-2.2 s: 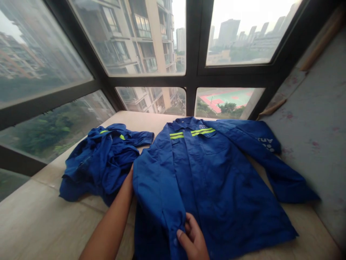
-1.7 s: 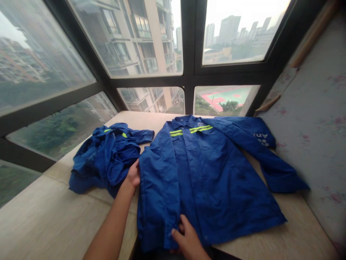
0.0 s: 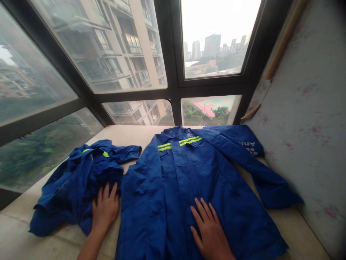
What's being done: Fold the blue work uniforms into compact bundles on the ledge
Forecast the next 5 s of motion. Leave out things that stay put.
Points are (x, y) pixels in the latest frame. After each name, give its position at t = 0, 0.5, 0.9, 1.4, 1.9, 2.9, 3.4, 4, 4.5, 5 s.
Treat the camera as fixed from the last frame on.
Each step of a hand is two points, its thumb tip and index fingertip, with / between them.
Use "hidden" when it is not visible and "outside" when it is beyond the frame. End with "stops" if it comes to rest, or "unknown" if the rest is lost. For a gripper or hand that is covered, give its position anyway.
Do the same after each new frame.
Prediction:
blue work jacket with reflective stripes: (189, 195) (189, 195) (189, 195) (188, 188) (185, 188) (185, 189) (187, 193) (187, 193) (184, 189) (182, 194)
crumpled blue work uniform: (81, 186) (83, 176) (85, 175) stops
left hand: (116, 195)/(115, 183) (125, 172)/(122, 165) (136, 176)/(136, 169) (130, 173)/(132, 172) (129, 175)/(129, 173) (159, 231)/(160, 209) outside/(148, 252) unknown
right hand: (195, 227)/(189, 207) (196, 227)/(189, 207) (196, 228)/(191, 210) (158, 148)/(161, 142) (158, 143)/(158, 141) (142, 163)/(144, 156) (164, 180)/(162, 175) (191, 239)/(185, 221) (273, 187)/(277, 174) (230, 221)/(214, 195)

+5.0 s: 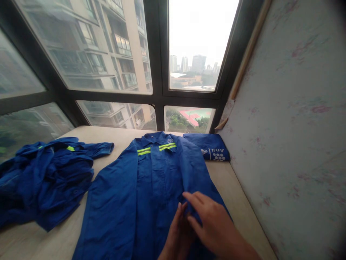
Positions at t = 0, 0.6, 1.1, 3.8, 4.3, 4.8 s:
blue work jacket with reflective stripes: (157, 199) (157, 198) (158, 199) (158, 189) (158, 191) (158, 198)
left hand: (182, 206)/(191, 204) (187, 208)/(192, 207) (187, 220)/(186, 212) (200, 235)/(199, 222) (202, 232)/(201, 219) (213, 239)/(210, 228)
right hand: (194, 216)/(183, 193) (208, 209)/(202, 210) (206, 214)/(205, 215) (203, 153)/(202, 153) (217, 205)/(214, 203) (221, 213)/(221, 196)

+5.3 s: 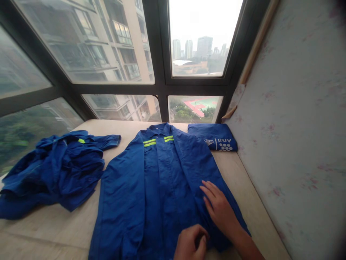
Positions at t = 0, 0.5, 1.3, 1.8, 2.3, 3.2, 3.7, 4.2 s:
blue work jacket with reflective stripes: (165, 189) (160, 188) (160, 188) (156, 187) (156, 188) (148, 191) (146, 191) (150, 190)
left hand: (204, 242)/(210, 242) (131, 195)/(129, 184) (145, 195)/(146, 185) (225, 246)/(222, 227) (213, 215)/(210, 221) (183, 236)/(181, 219) (155, 241)/(160, 213) (173, 237)/(177, 221)
right hand: (207, 198)/(200, 188) (194, 211)/(189, 196) (207, 209)/(206, 197) (225, 213)/(226, 202) (216, 208)/(210, 209) (175, 140)/(176, 137) (162, 152)/(159, 151) (159, 162)/(159, 156)

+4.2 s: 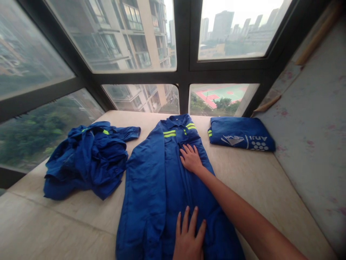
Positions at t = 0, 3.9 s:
left hand: (202, 236)/(206, 221) (209, 238)/(213, 221)
right hand: (181, 156)/(180, 149) (186, 167)/(182, 157)

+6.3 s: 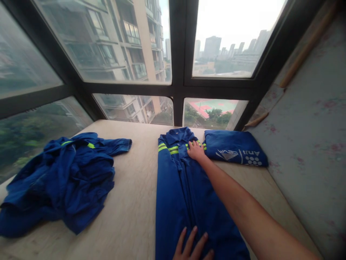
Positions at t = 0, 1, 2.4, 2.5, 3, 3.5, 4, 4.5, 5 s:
blue work jacket with reflective stripes: (187, 191) (187, 191) (183, 174) (183, 173) (181, 171) (180, 171) (184, 197) stops
right hand: (189, 149)/(189, 142) outside (200, 168)/(201, 162) (207, 173)/(207, 167) (212, 179)/(211, 171) (204, 185)/(201, 174) (219, 216)/(215, 199) (217, 190)/(216, 186) (217, 188)/(215, 177)

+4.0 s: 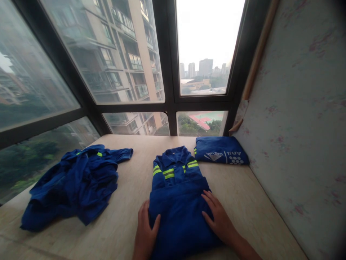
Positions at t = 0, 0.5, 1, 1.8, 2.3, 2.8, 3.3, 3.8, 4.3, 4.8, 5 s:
blue work jacket with reflective stripes: (181, 201) (182, 202) (181, 202) (182, 205) (183, 205) (182, 204) (184, 212) (180, 184) (176, 181) (179, 189) (181, 194)
left hand: (157, 211)/(149, 199) (161, 198)/(160, 195) (157, 194)/(153, 187) (151, 209)/(159, 198) (145, 213)/(161, 207) (151, 209)/(164, 204) (152, 216)/(161, 212) (158, 189)/(159, 190) (152, 194)/(153, 192) (154, 192)/(149, 192) (156, 195)/(153, 192)
right hand: (205, 207)/(202, 192) (203, 184)/(203, 182) (204, 184)/(203, 175) (214, 201)/(204, 199) (215, 200)/(205, 198) (209, 196)/(204, 197) (212, 203)/(207, 203) (206, 173)/(204, 176) (200, 172)/(198, 169) (201, 177)/(203, 174) (208, 184)/(207, 179)

